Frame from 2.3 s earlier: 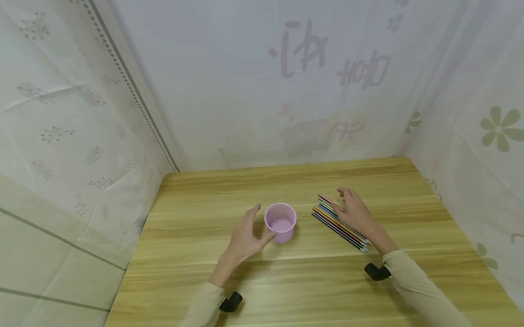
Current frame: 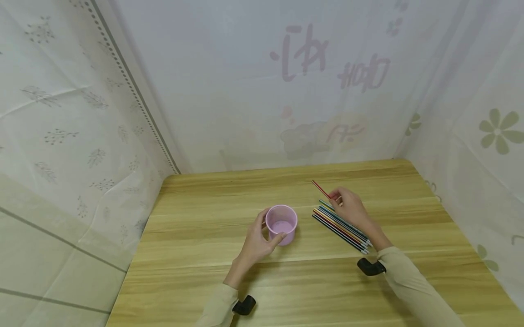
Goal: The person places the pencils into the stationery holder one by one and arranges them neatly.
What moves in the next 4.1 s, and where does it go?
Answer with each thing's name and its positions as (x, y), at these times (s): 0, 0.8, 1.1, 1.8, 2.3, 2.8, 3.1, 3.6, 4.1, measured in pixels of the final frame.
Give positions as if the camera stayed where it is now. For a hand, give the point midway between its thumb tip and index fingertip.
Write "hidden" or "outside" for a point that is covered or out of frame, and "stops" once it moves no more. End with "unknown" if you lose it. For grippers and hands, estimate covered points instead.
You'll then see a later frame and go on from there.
red pencil: (332, 199) (313, 188) (307, 184) (293, 186) (284, 200) (280, 207) (276, 209) stops
right hand: (326, 200) (308, 188) (302, 183) (289, 187) (280, 200) (275, 208) (280, 206) (299, 196) (317, 194)

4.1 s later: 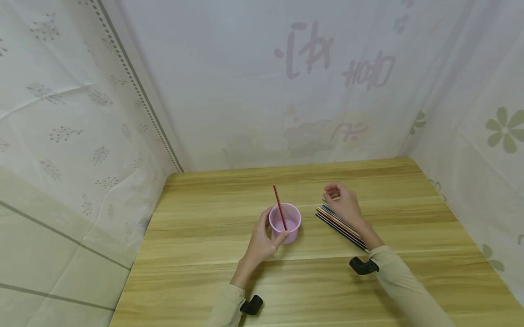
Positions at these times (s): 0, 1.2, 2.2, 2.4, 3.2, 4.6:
teal striped pencil: hidden (348, 212) (345, 203) (342, 200) (322, 192) (291, 197)
right hand: (321, 193) (339, 209) (338, 198) (336, 195) (318, 183) (287, 192)

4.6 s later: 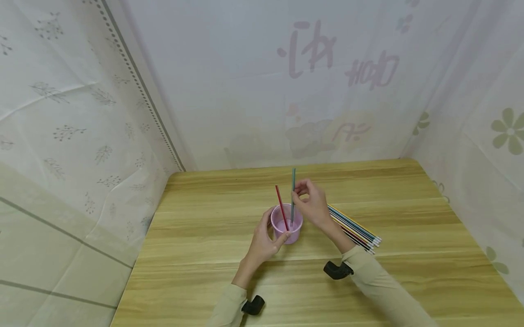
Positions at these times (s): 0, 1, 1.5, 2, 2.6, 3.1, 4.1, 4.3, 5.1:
teal striped pencil: (293, 197) (281, 209) stops
yellow pencil: hidden hidden hidden hidden (345, 219) (349, 221) (340, 206) (335, 201) (318, 192)
right hand: (289, 192) (295, 194) (314, 191) (331, 196) (341, 213) (341, 217) (331, 204) (327, 198) (312, 183)

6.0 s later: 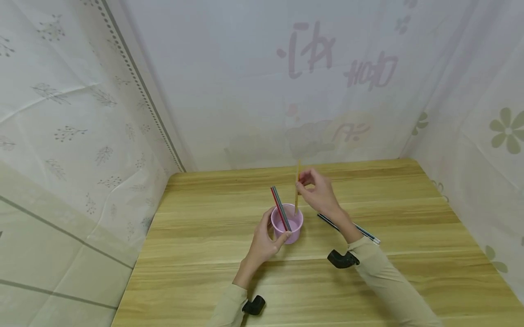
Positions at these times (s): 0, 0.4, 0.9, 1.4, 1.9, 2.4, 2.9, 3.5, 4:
yellow pencil: (297, 188) (293, 201) (283, 208) stops
right hand: (293, 183) (286, 191) (285, 197) (301, 193) (319, 195) (331, 204) (338, 214) (343, 218) (343, 214)

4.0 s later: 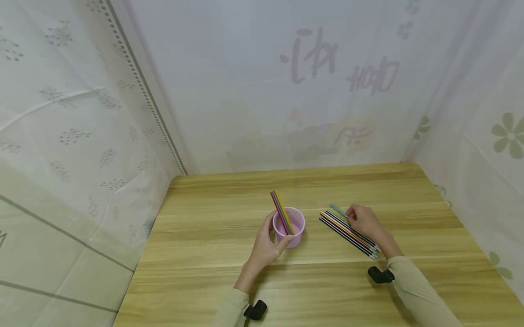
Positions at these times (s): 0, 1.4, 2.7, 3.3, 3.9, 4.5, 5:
green striped pencil: (353, 221) (327, 201) (296, 196) (287, 210) stops
right hand: (345, 218) (320, 195) (292, 194) (287, 203) (307, 200) (329, 207) (337, 216)

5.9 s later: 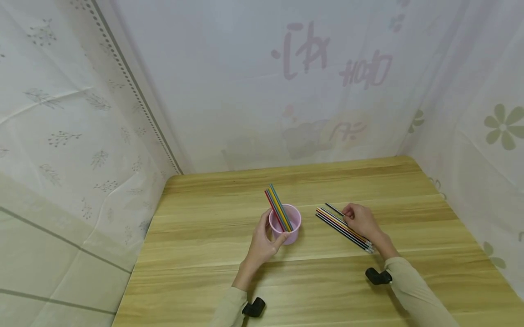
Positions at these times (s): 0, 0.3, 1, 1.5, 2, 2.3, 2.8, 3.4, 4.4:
black striped pencil: (349, 220) (348, 214) (333, 200) (320, 194) (311, 183) (299, 185) (284, 200) (276, 209) (272, 212)
right hand: (341, 217) (339, 212) (327, 197) (316, 188) (308, 181) (296, 182) (279, 195) (269, 209) (302, 199)

